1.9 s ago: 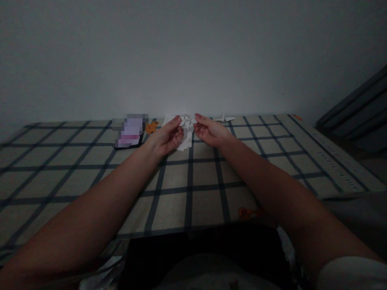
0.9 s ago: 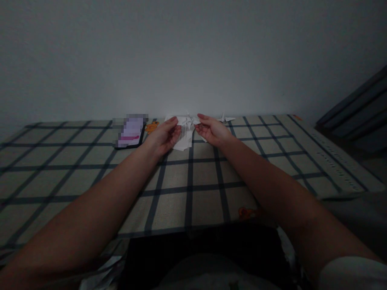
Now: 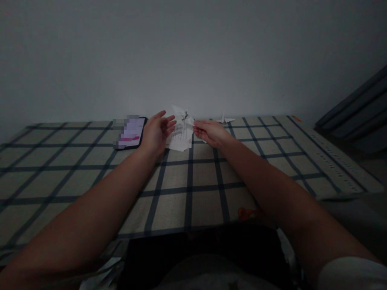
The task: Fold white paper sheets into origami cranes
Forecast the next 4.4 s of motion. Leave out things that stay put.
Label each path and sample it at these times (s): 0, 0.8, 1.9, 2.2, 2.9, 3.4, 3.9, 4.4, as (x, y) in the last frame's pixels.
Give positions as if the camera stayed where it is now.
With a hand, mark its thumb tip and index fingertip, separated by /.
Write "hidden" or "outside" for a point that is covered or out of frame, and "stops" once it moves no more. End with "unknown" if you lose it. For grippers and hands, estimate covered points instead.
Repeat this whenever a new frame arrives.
white origami crane: (184, 117) (184, 125) (228, 109) (239, 116) (235, 125) (235, 125) (235, 124) (238, 125)
white printed paper sheet: (179, 134) (179, 134) (179, 134) (179, 134) (179, 134) (179, 134) (179, 134) (180, 125)
left hand: (168, 116)/(166, 113) (181, 127)/(183, 120) (196, 132)/(198, 132) (202, 137)/(204, 134) (200, 136)/(202, 134) (195, 135)/(198, 132) (196, 134)/(198, 132) (174, 121)/(175, 115)
right hand: (194, 124)/(195, 123) (188, 125)/(189, 120) (235, 106)/(234, 108) (243, 115)/(242, 115) (240, 123)/(243, 120) (241, 125)/(241, 122) (242, 119)/(239, 118) (180, 134)/(182, 132)

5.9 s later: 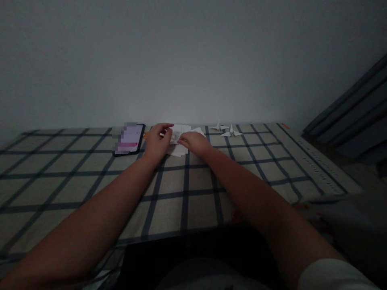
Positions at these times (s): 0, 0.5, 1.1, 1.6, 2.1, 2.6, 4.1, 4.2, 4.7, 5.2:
white printed paper sheet: (175, 138) (176, 136) (171, 123) (164, 118) (167, 125) (180, 125) (160, 116) (158, 115) (156, 105) (158, 106)
white printed paper sheet: hidden hidden (179, 145) (179, 145) (179, 145) (179, 145) (179, 145) (174, 145) (171, 138) (174, 141)
left hand: (170, 131)/(173, 126) (169, 129)/(171, 124) (160, 117)/(176, 125) (166, 128)/(168, 120) (163, 129)/(169, 125) unknown
right hand: (178, 141)/(180, 143) (182, 138)/(181, 138) (186, 130)/(180, 129) (187, 131)/(185, 132) (185, 129)/(189, 131) (198, 117)/(198, 119) (190, 149)/(185, 145) (189, 148)/(187, 148) (193, 117)/(190, 120) (188, 124)/(188, 128)

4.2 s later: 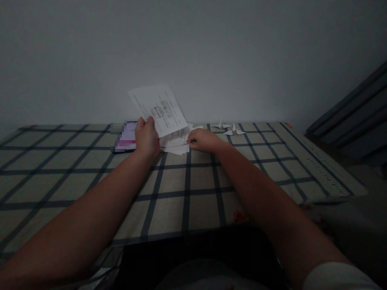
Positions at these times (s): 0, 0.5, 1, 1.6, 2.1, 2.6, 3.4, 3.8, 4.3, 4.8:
white printed paper sheet: (159, 110) (157, 98) (158, 100) (168, 116) (170, 116) (173, 120) (180, 121) stops
white printed paper sheet: (176, 140) (172, 131) (175, 137) (179, 147) stops
left hand: (156, 116)/(154, 116) (147, 110)/(149, 112) (149, 109)/(152, 113) (161, 122)/(162, 119) (174, 127)/(170, 117) (180, 129)/(180, 119) (185, 130)/(181, 126) (185, 131)/(183, 126) stops
right hand: (190, 145)/(189, 146) (195, 113)/(192, 117) (189, 122)/(189, 125) (194, 119)/(192, 115) (182, 142)/(179, 132) (188, 138)/(182, 137) (192, 126)/(195, 125) (194, 126)/(194, 128) (192, 126)/(194, 132) (191, 127)/(193, 133)

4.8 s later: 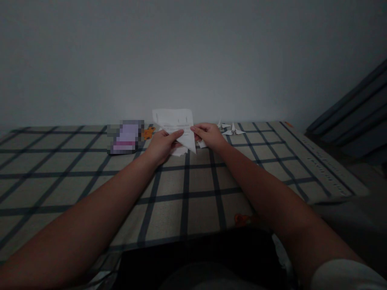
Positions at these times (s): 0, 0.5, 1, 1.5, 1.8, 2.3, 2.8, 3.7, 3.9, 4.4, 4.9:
left hand: (184, 132)/(184, 128) (182, 130)/(182, 128) (182, 131)/(183, 129) (182, 131)/(183, 128) (182, 131)/(183, 128) (184, 133)/(184, 129) (181, 129)/(182, 128) (183, 132)/(182, 128) (184, 132)/(182, 128) (185, 133)/(182, 129) (177, 125)/(178, 130)

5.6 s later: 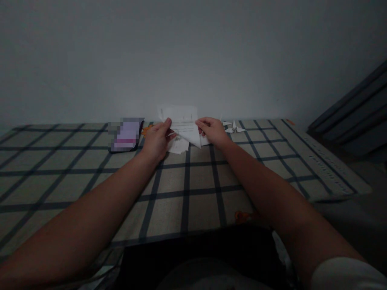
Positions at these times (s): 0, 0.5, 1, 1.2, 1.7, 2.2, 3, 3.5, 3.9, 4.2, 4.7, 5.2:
white printed paper sheet: (183, 123) (182, 123) (180, 122) (179, 120) (171, 116) (171, 116) (168, 115) (167, 112) (165, 111) (165, 111) (164, 110) (169, 107)
left hand: (171, 118)/(171, 126) (165, 116)/(167, 124) (189, 133)/(188, 134) (187, 132)/(187, 132) (182, 127)/(181, 130) (188, 134)/(187, 133) (187, 131)/(185, 130) (187, 133)/(184, 137) (186, 132)/(183, 136) (186, 133)/(183, 136) (186, 131)/(183, 135) (189, 134)/(186, 138)
right hand: (195, 122)/(195, 126) (196, 122)/(196, 125) (194, 122)/(193, 124) (194, 120)/(193, 124) (189, 130)/(190, 133) (189, 130)/(189, 133) (188, 134)/(189, 136) (189, 133)/(189, 135) (188, 136)/(189, 139) (188, 135)/(189, 139) (188, 137)/(189, 140) (189, 134)/(190, 138)

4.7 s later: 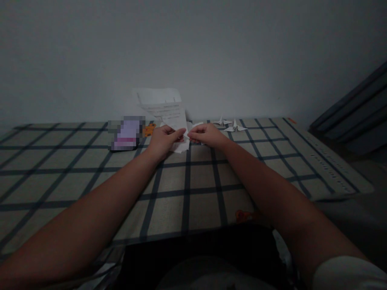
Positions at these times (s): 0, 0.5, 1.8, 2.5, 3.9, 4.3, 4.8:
white printed paper sheet: (164, 109) (169, 105) (173, 107) (175, 105) (178, 117) stops
left hand: (186, 130)/(183, 134) (189, 132)/(186, 136) (192, 136)/(189, 141) (192, 138)/(187, 143) (185, 129)/(184, 130) stops
right hand: (188, 136)/(190, 139) (189, 132)/(191, 137) (188, 130)/(190, 133) (188, 130)/(190, 133) (189, 128)/(192, 132) (191, 124)/(193, 129) (191, 124)/(193, 129)

